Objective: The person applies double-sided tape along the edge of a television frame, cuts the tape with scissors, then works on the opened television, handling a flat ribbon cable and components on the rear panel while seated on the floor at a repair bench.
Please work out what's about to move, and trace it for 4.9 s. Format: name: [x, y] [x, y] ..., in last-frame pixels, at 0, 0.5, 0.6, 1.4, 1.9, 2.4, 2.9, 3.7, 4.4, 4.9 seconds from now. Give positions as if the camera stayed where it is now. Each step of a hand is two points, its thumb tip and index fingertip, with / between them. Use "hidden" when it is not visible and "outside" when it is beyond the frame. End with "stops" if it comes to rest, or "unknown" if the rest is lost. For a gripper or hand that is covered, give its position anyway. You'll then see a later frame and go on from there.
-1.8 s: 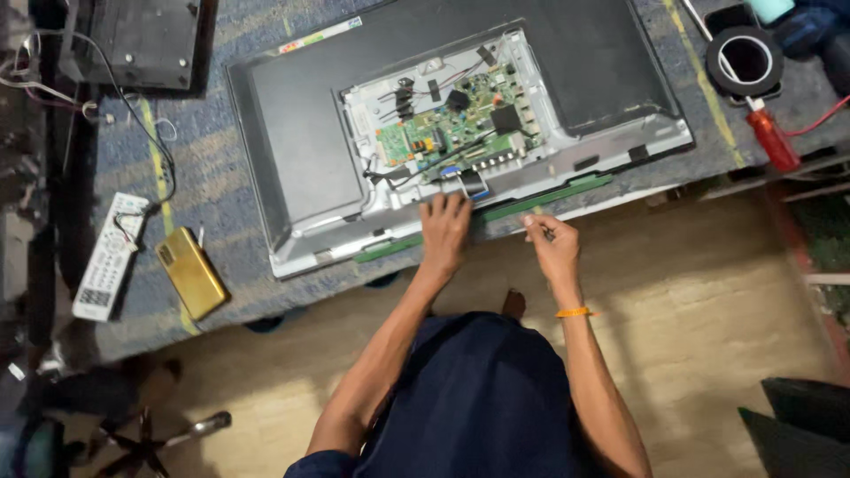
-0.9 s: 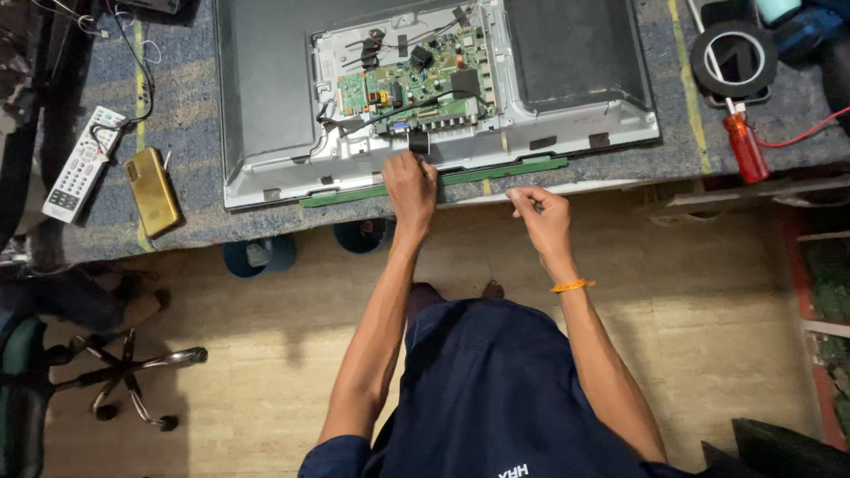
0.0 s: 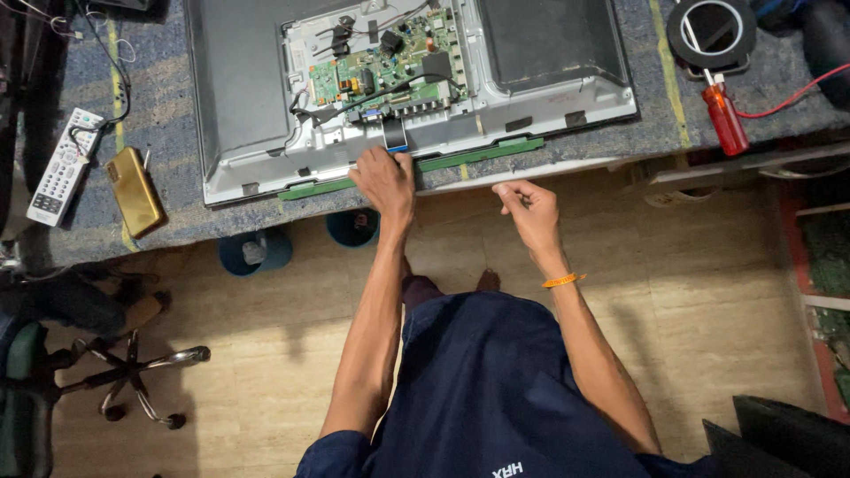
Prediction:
crumpled black tape scraps: [523, 199] [518, 205] [514, 206] [506, 221] [554, 183] hidden hidden hidden hidden hidden
left hand: [397, 149]/[388, 154] [402, 144]/[390, 157] [404, 141]/[394, 161] [495, 210]/[497, 196] [452, 194]/[452, 192] [420, 181]/[460, 167] [438, 199]/[457, 208] [465, 210]/[481, 222] [468, 209]/[485, 221] [456, 208]/[473, 220]
right hand: [500, 188]/[493, 188] [493, 192]/[487, 191] [490, 191]/[483, 191] [505, 192]/[492, 185] [556, 149]/[547, 143] [420, 237]/[430, 191] [508, 148]/[518, 140] [502, 122]/[534, 119] [500, 122]/[532, 121] [506, 118]/[532, 120]

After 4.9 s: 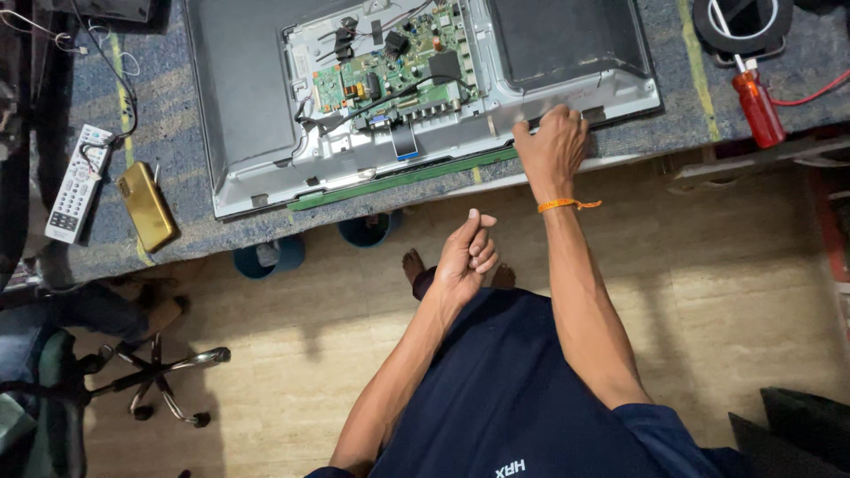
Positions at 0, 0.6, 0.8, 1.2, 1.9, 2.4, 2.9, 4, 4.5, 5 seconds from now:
left hand: [471, 212]/[489, 224] [466, 219]/[484, 230] [469, 220]/[487, 230] [470, 226]/[487, 236] [476, 222]/[495, 233] [479, 228]/[498, 240] [485, 223]/[504, 235] [490, 235]/[509, 247] [489, 232]/[508, 244] [484, 232]/[502, 244]
right hand: [521, 116]/[549, 118] [520, 124]/[535, 130] [523, 122]/[534, 127] [521, 118]/[532, 129] [515, 119]/[536, 128] [519, 109]/[534, 124] [525, 109]/[539, 125] [529, 114]/[545, 122] [541, 123]/[557, 126] [562, 124]/[570, 135]

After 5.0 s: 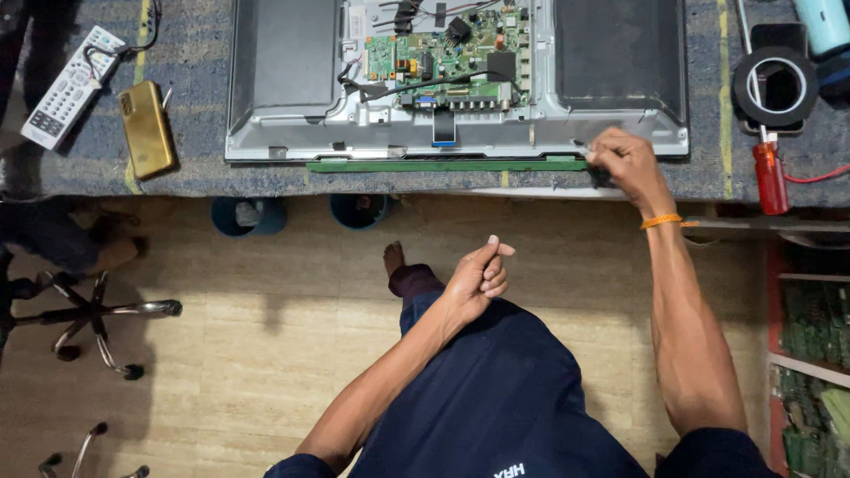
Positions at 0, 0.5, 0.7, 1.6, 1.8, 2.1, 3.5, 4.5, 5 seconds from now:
crumpled black tape scraps: hidden hidden hidden [496, 264] [499, 264] [491, 257] [346, 241] hidden hidden
left hand: [492, 238]/[507, 253] [491, 218]/[503, 236] [482, 222]/[490, 241] [497, 235]/[502, 257] [500, 236]/[504, 257] [487, 227]/[497, 251] [320, 219]/[338, 209] [349, 236]/[355, 241] [344, 149]/[336, 142]
right hand: [590, 152]/[594, 165] [501, 259]/[509, 248] [521, 221]/[520, 205] [568, 138]/[572, 144] [557, 154]/[563, 153] [534, 216]/[536, 212] [464, 275]/[458, 267] [444, 173]/[466, 156] [433, 159]/[444, 155]

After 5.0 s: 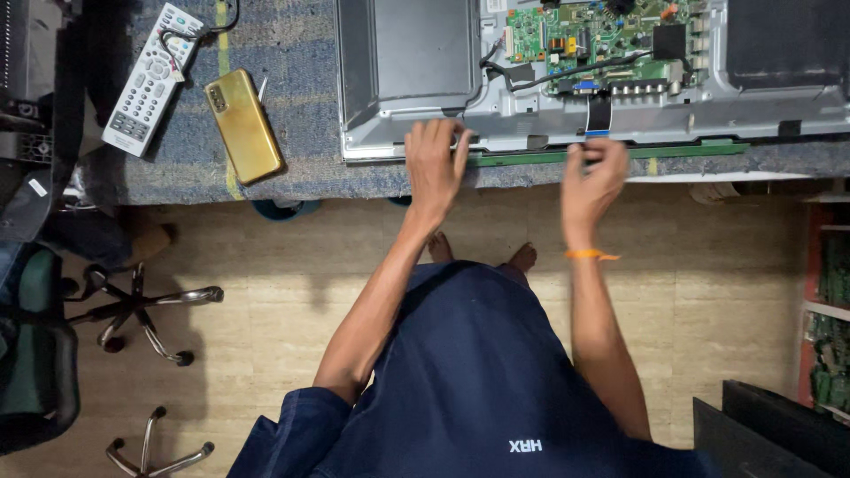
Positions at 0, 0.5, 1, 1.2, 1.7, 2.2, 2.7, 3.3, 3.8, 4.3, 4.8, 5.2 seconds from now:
left hand: [473, 138]/[464, 131] [463, 169]/[471, 136] [470, 168]/[471, 139] [472, 164]/[473, 137] [471, 164]/[475, 133] [471, 164]/[473, 137] [480, 162]/[478, 141] [470, 152]/[469, 139] [451, 139]/[453, 125] stops
right hand: [565, 144]/[581, 140] [478, 162]/[484, 133] [476, 165]/[483, 152] [478, 169]/[482, 151] [479, 159]/[481, 146] [476, 164]/[480, 145] [483, 165]/[488, 150] [478, 163]/[486, 138] [469, 142]/[479, 140] [475, 149]/[477, 140] [479, 142]/[490, 113] [481, 141]/[489, 138]

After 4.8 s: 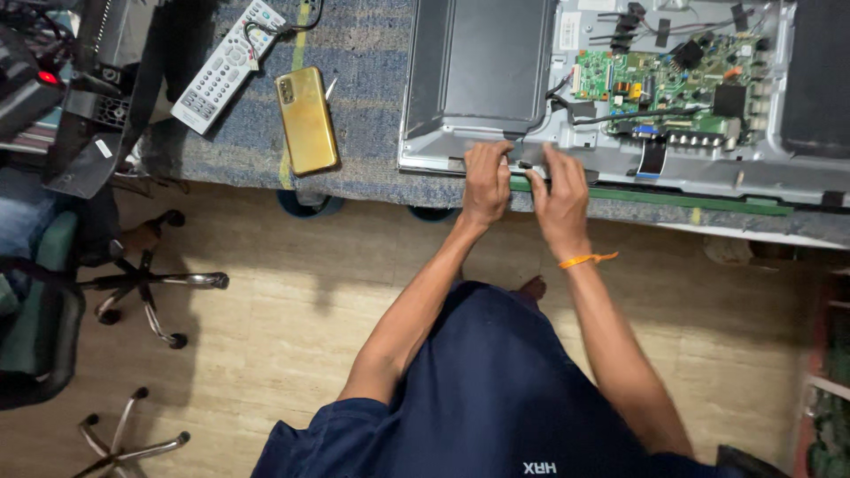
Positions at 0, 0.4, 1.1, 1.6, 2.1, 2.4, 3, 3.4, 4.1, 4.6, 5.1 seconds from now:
left hand: [505, 158]/[510, 145] [505, 160]/[510, 149] [514, 164]/[514, 148] [519, 196]/[518, 183] [430, 226]/[436, 229] [436, 199]/[433, 195] [402, 186]/[419, 181] [481, 233]/[477, 240] [535, 192]/[535, 187] [485, 87]/[481, 85] [482, 88]/[478, 87]
right hand: [529, 170]/[546, 144] [529, 170]/[538, 168] [521, 169]/[525, 171] [535, 206]/[536, 196] [497, 276]/[494, 260] [527, 284]/[525, 271] [535, 291]/[533, 279] [607, 215]/[609, 204] [619, 175]/[646, 172] [622, 176]/[634, 175] [619, 184]/[633, 178]

